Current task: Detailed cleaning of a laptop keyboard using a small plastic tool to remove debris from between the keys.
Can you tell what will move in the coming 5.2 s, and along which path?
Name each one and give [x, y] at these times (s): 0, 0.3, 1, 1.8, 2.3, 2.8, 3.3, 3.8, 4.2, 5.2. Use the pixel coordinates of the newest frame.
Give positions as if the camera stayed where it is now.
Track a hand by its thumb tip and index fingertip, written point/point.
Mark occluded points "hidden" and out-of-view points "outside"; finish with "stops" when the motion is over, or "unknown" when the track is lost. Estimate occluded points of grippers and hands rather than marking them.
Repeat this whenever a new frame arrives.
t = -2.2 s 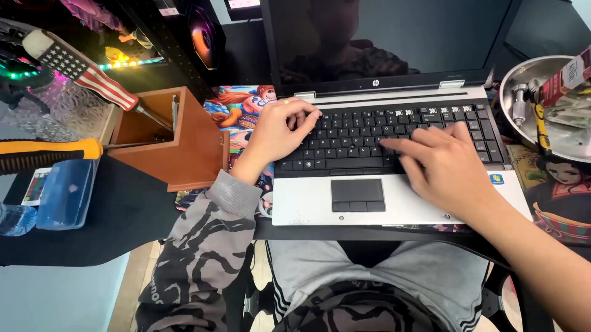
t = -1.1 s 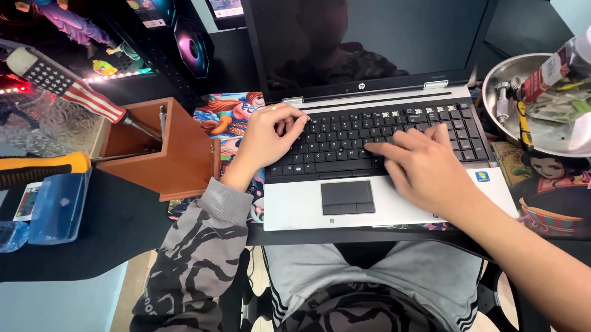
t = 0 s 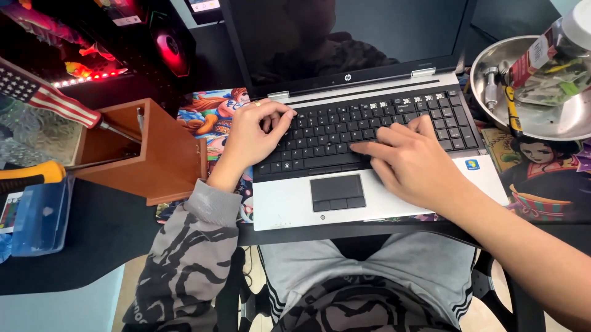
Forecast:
left hand: [290, 114]/[292, 119] [290, 115]/[292, 119] [291, 114]/[292, 117] [290, 113]/[292, 117] [289, 114]/[291, 119] [290, 113]/[291, 120] [281, 106]/[289, 111] [259, 94]/[275, 101] [242, 88]/[255, 94] [256, 98]/[260, 102]
right hand: [375, 151]/[353, 149] [374, 152]/[351, 150] [349, 154]/[333, 150] [327, 159]/[312, 154] [317, 159]/[301, 154] [318, 170]/[301, 167] [300, 172]/[283, 169] [283, 171]/[267, 168] [282, 154]/[267, 152] [315, 138]/[300, 127]

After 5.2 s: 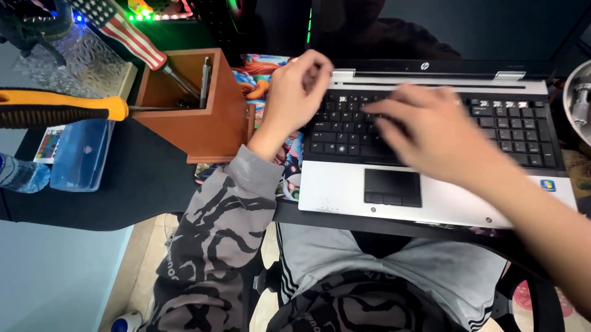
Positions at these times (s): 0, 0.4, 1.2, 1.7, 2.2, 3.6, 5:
left hand: [326, 69]/[328, 75] [365, 168]/[373, 125] [367, 163]/[372, 125] [369, 163]/[376, 127] [374, 162]/[385, 106] [374, 161]/[378, 110] [368, 200]/[375, 117]
right hand: [382, 125]/[365, 110] [440, 179]/[425, 128] [438, 172]/[425, 137] [442, 173]/[420, 143] [440, 172]/[437, 114] [405, 164]/[429, 96] [406, 209]/[415, 105]

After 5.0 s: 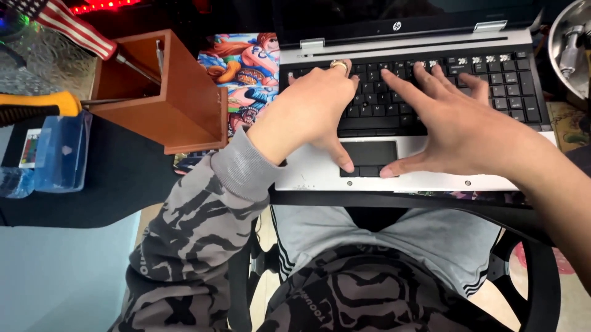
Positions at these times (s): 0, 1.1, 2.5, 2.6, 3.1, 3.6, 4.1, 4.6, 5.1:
yellow and black cleaning brush: hidden outside outside [579, 69] [528, 95] [541, 121] [556, 131] [566, 145] [571, 145]
left hand: [347, 177]/[348, 90] [345, 165]/[353, 83] [381, 85]/[354, 80] [378, 86]/[371, 74] [374, 91]/[384, 75] stops
right hand: [383, 182]/[385, 73] [386, 152]/[405, 55] outside outside/[582, 63] [550, 112]/[535, 98] [560, 142]/[553, 135] [574, 153]/[567, 142] [581, 164]/[578, 156] [588, 165]/[582, 150]

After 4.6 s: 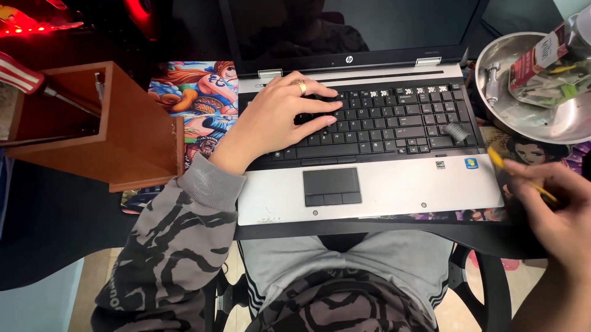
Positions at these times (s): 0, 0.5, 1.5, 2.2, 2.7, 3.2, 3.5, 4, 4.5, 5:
yellow and black cleaning brush: [502, 164] [506, 164] [499, 166] [511, 168] [506, 170] [495, 136] [499, 123] [470, 139] [447, 137] [445, 144]
right hand: [515, 179]/[511, 172] [520, 179]/[514, 166] [513, 182]/[511, 177] [522, 187]/[517, 184] [521, 183]/[514, 174] [507, 151]/[506, 153] [504, 143]/[500, 132] [487, 159]/[484, 161] [468, 157]/[468, 161] [463, 171]/[468, 181]

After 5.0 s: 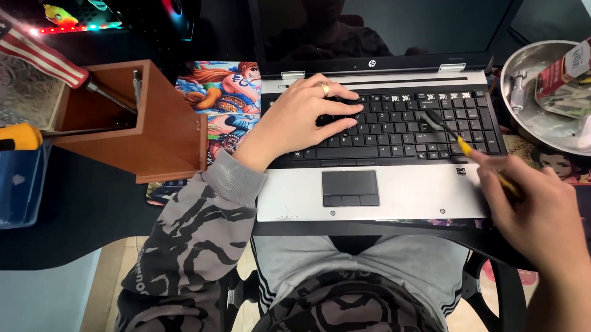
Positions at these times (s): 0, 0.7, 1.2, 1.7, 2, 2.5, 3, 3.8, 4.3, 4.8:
yellow and black cleaning brush: [468, 151] [464, 178] [469, 190] [502, 180] [499, 190] [541, 180] [497, 173] [451, 174] [445, 161] [453, 143]
right hand: [485, 179]/[489, 189] [481, 204]/[475, 207] [496, 211]/[489, 216] [509, 206]/[512, 217] [519, 208]/[517, 218] [556, 199]/[545, 183] [509, 197]/[506, 208] [474, 198]/[470, 202] [463, 190]/[460, 190] [465, 170]/[464, 175]

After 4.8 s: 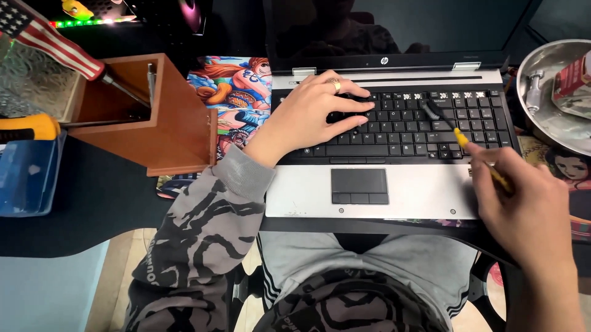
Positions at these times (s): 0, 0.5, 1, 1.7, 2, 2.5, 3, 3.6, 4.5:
yellow and black cleaning brush: [464, 143] [449, 150] [443, 153] [453, 126] [449, 120] [451, 119] [444, 121] [440, 134] [435, 137]
right hand: [476, 170]/[475, 176] [471, 175]/[463, 172] [465, 174]/[464, 179] [479, 146]/[463, 127] [470, 132]/[458, 119] [467, 127]/[455, 114] [461, 129]/[446, 114] [460, 141]/[440, 124] [453, 141]/[435, 127]

